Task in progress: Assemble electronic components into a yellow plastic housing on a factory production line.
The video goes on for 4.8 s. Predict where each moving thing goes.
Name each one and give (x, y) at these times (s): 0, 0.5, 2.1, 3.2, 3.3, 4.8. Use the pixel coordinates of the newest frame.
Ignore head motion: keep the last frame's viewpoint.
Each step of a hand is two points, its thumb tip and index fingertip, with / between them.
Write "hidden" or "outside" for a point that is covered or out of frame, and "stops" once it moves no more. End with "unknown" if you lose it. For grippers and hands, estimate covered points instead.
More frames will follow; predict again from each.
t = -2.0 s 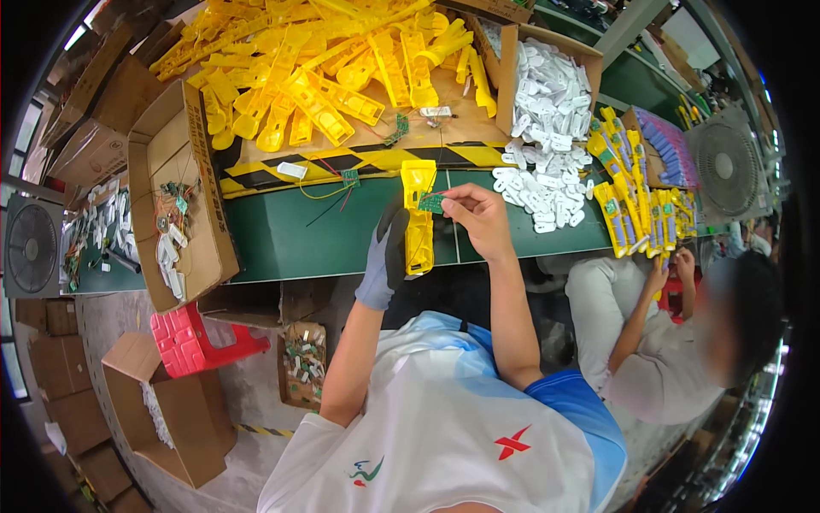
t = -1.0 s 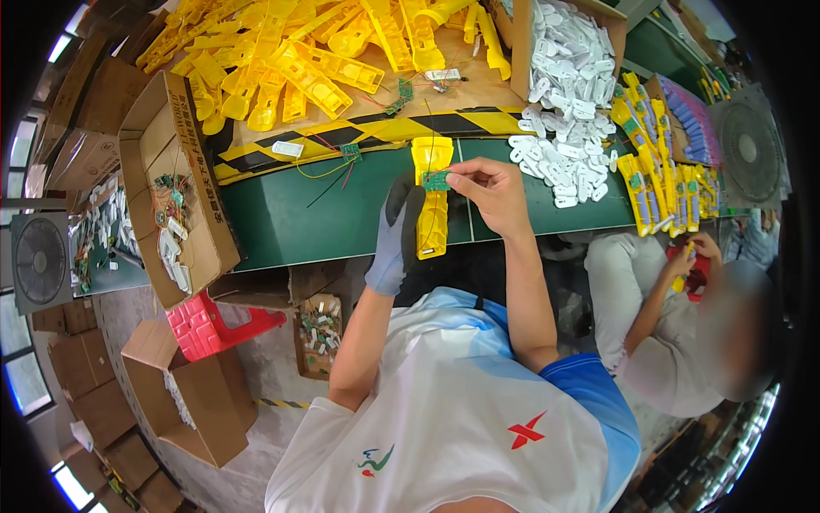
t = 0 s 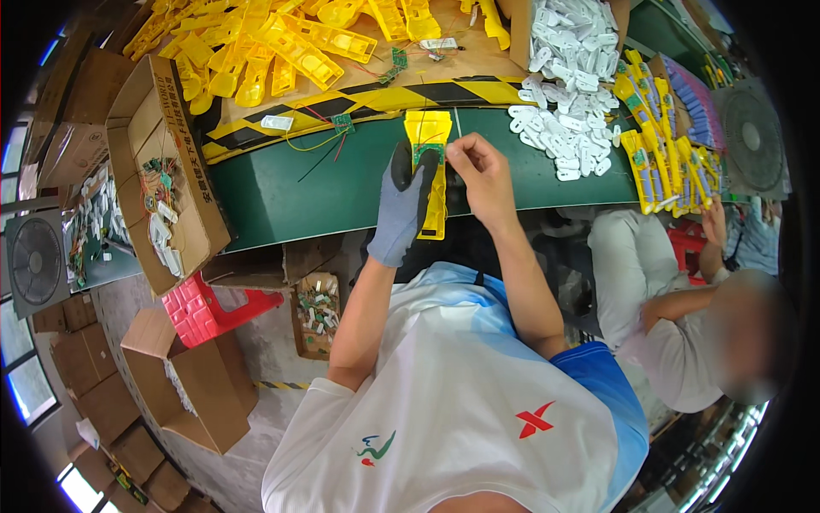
yellow plastic housing: (432, 173) (385, 159) (428, 183) (420, 191) (422, 190) (435, 185)
green circuit board with wires: (428, 153) (367, 140) (428, 165) (417, 171) (418, 169) (435, 165)
small white plastic piece: hidden hidden hidden (571, 165) (570, 164) (460, 173)
left hand: (430, 155)/(425, 148) (364, 140)/(372, 123) (426, 161)/(431, 156) (415, 165)/(422, 162) (416, 164)/(422, 161) (428, 160)/(416, 140)
right hand: (446, 150)/(445, 153) (438, 237)/(433, 220) (451, 167)/(454, 174) (566, 156)/(569, 150) (567, 156)/(570, 149) (454, 179)/(453, 155)

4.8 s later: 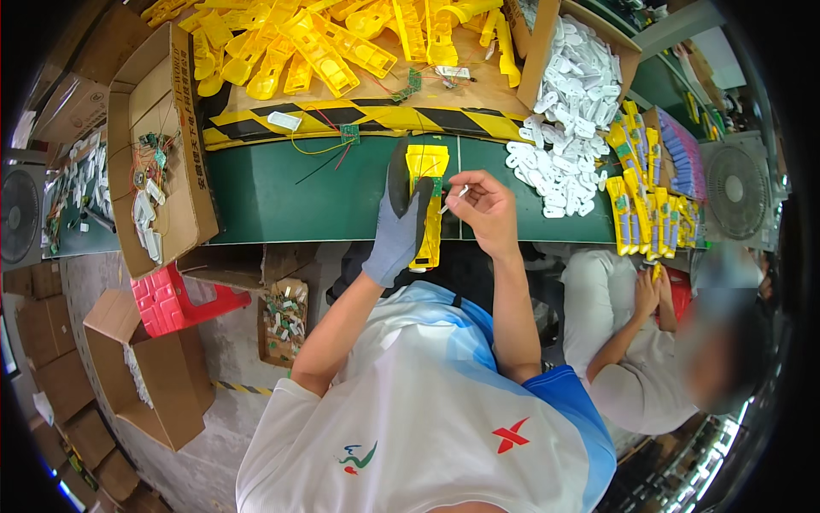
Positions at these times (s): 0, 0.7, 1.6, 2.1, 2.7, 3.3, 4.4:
yellow plastic housing: (429, 206) (440, 207) (440, 218) (443, 213) (439, 213) (445, 204) (485, 203)
green circuit board with wires: (432, 187) (440, 192) hidden hidden hidden hidden (475, 183)
left hand: (427, 182)/(417, 160) (430, 202)/(423, 176) (413, 203)/(405, 184) (414, 193)/(409, 175) (411, 191)/(407, 175) (412, 181)/(405, 157) (435, 185)/(422, 150)
right hand: (449, 203)/(451, 180) (442, 213)/(445, 178) (432, 216)/(434, 190) (434, 204)/(434, 180) (433, 205)/(435, 179) (430, 204)/(437, 169) (456, 246)/(478, 206)

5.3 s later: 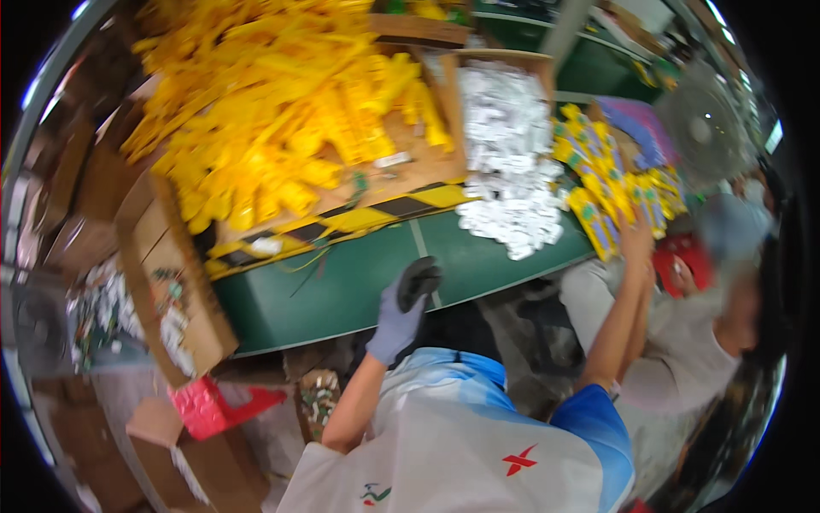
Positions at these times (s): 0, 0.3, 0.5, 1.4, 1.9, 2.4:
yellow plastic housing: (625, 208) (589, 220) (591, 222) (602, 231) stops
green circuit board with wires: (555, 228) (586, 219) (587, 219) (595, 219) stops
green circuit board with wires: (319, 244) (319, 244) (320, 253) (306, 274) (334, 283) (346, 323)
left hand: (425, 294)/(427, 265) (339, 247)/(308, 224) (327, 266)/(309, 249) (303, 293)/(301, 286) (322, 294)/(318, 278) (350, 331)/(343, 318)
right hand: (620, 212)/(633, 206) (575, 217)/(589, 205) (426, 244)/(427, 218) (367, 329)/(366, 340) (411, 329)/(419, 337) (414, 274)/(396, 261)

